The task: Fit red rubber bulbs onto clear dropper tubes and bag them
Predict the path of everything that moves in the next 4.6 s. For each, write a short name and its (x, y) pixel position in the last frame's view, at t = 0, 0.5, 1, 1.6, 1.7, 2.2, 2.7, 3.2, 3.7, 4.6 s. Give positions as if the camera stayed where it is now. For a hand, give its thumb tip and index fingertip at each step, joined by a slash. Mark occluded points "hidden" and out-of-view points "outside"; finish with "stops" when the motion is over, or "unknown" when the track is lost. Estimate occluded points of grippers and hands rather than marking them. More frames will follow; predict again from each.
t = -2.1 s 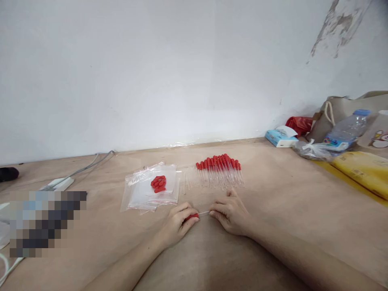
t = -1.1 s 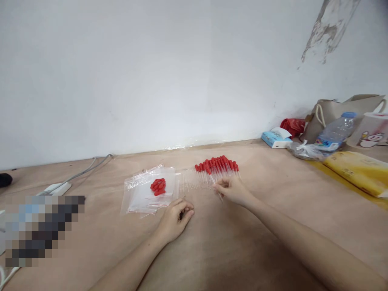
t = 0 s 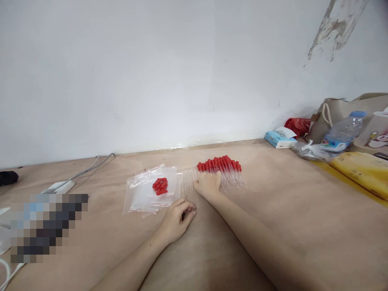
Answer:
red rubber bulb: (161, 192) (162, 192) (162, 192) (202, 212) (201, 211) (200, 218) (200, 224) (205, 197) (196, 164) hidden
clear dropper tube: hidden (209, 181) (221, 191) (215, 207) (214, 209) (214, 216) (214, 221) (217, 203) (198, 172) hidden
left hand: (194, 210)/(196, 212) (171, 191)/(172, 193) (163, 193)/(163, 196) (205, 214)/(206, 213) (204, 214)/(204, 212) (205, 219)/(206, 220) (207, 225)/(206, 226) (196, 210)/(197, 197) (198, 212)/(201, 212) (164, 185)/(162, 184)
right hand: (198, 180)/(201, 184) (213, 182)/(212, 186) (230, 197)/(224, 195) (225, 210)/(222, 210) (225, 212)/(221, 212) (224, 215)/(219, 216) (222, 217)/(222, 223) (224, 206)/(220, 210) (200, 174)/(201, 178) (185, 197)/(188, 199)

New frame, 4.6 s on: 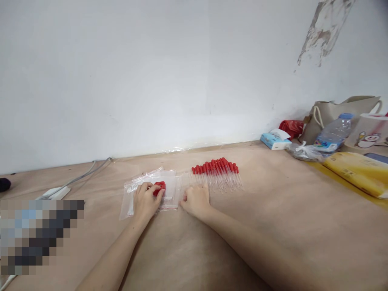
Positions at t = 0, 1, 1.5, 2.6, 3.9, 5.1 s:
red rubber bulb: (156, 192) (181, 192) (183, 196) (197, 218) (201, 209) (193, 170)
clear dropper tube: hidden (219, 206) (221, 200) (211, 217) (213, 212) hidden
left hand: (162, 188)/(160, 188) (178, 198)/(182, 192) (178, 197)/(178, 196) (201, 220)/(205, 221) (196, 215)/(198, 201) (169, 192)/(169, 191)
right hand: (183, 201)/(186, 202) (228, 208)/(230, 211) (229, 205)/(227, 203) (221, 217)/(212, 216) (221, 214)/(215, 215) (193, 180)/(194, 183)

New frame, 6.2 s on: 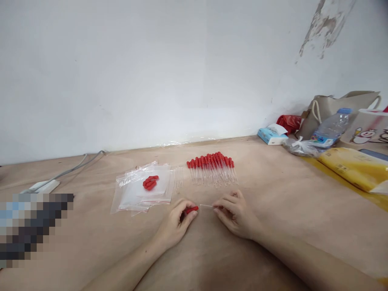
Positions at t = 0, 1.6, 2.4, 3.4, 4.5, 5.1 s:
red rubber bulb: (192, 209) (180, 197) (190, 159) hidden hidden hidden
clear dropper tube: (207, 206) (194, 204) hidden hidden hidden hidden
left hand: (196, 211)/(198, 211) (186, 199)/(180, 191) (193, 153)/(191, 150) (168, 177)/(162, 180) (159, 177)/(158, 177) (157, 171)/(156, 170)
right hand: (218, 209)/(213, 208) (208, 220)/(198, 208) (222, 203)/(216, 196) (222, 204)/(215, 200) (223, 191)/(224, 196) (223, 193)/(222, 196)

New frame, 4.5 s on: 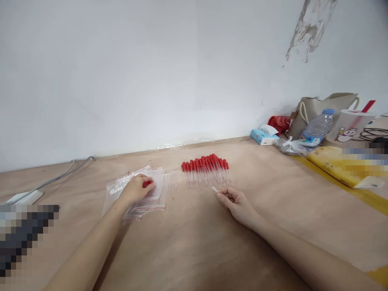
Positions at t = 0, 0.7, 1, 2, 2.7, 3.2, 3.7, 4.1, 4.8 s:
red rubber bulb: (147, 184) (147, 176) (148, 172) (194, 209) (196, 223) (175, 198) (186, 159) (184, 166) hidden
clear dropper tube: (215, 190) (214, 191) (215, 191) (205, 209) (207, 220) (193, 206) hidden hidden hidden
left hand: (153, 182)/(152, 183) (150, 177)/(149, 176) (153, 174)/(151, 172) (197, 212)/(200, 209) (203, 224)/(206, 225) (184, 199)/(178, 194) (191, 164)/(185, 158) (166, 163)/(164, 164) (159, 186)/(162, 179)
right hand: (218, 195)/(219, 199) (218, 197)/(218, 200) (218, 196)/(217, 198) (212, 211)/(205, 210) (214, 217)/(213, 223) (210, 218)/(203, 208) (219, 204)/(215, 203) (218, 204)/(215, 203) (178, 175)/(182, 179)

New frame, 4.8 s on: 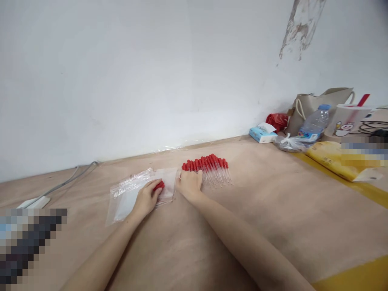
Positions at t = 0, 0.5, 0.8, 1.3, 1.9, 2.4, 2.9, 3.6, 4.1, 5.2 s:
red rubber bulb: hidden (157, 189) (150, 191) (192, 198) (196, 203) (190, 206) (194, 203) (194, 215) (193, 217) (182, 173)
clear dropper tube: hidden hidden (193, 187) (211, 194) (208, 201) (209, 197) (206, 202) (206, 212) (206, 214) hidden
left hand: (161, 188)/(163, 181) (155, 188)/(159, 185) (152, 188)/(156, 186) (193, 201)/(194, 197) (198, 208)/(200, 202) (196, 206)/(199, 201) (195, 204)/(198, 201) (200, 215)/(203, 215) (200, 216)/(203, 218) unknown

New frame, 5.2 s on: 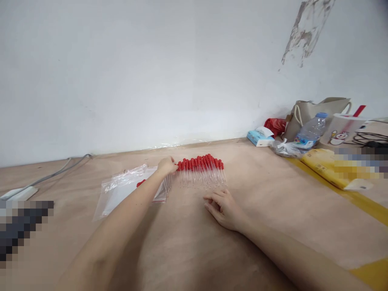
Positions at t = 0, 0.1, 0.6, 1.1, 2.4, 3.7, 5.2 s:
red rubber bulb: hidden hidden hidden (142, 190) (179, 210) (181, 221) (175, 167)
clear dropper tube: hidden hidden hidden hidden (194, 206) (194, 219) (177, 179)
right hand: (208, 205)/(203, 200) (208, 205)/(204, 201) (185, 187)/(185, 191) (171, 179)/(172, 180) (203, 209)/(197, 207) (199, 217)/(199, 223) (212, 194)/(209, 195)

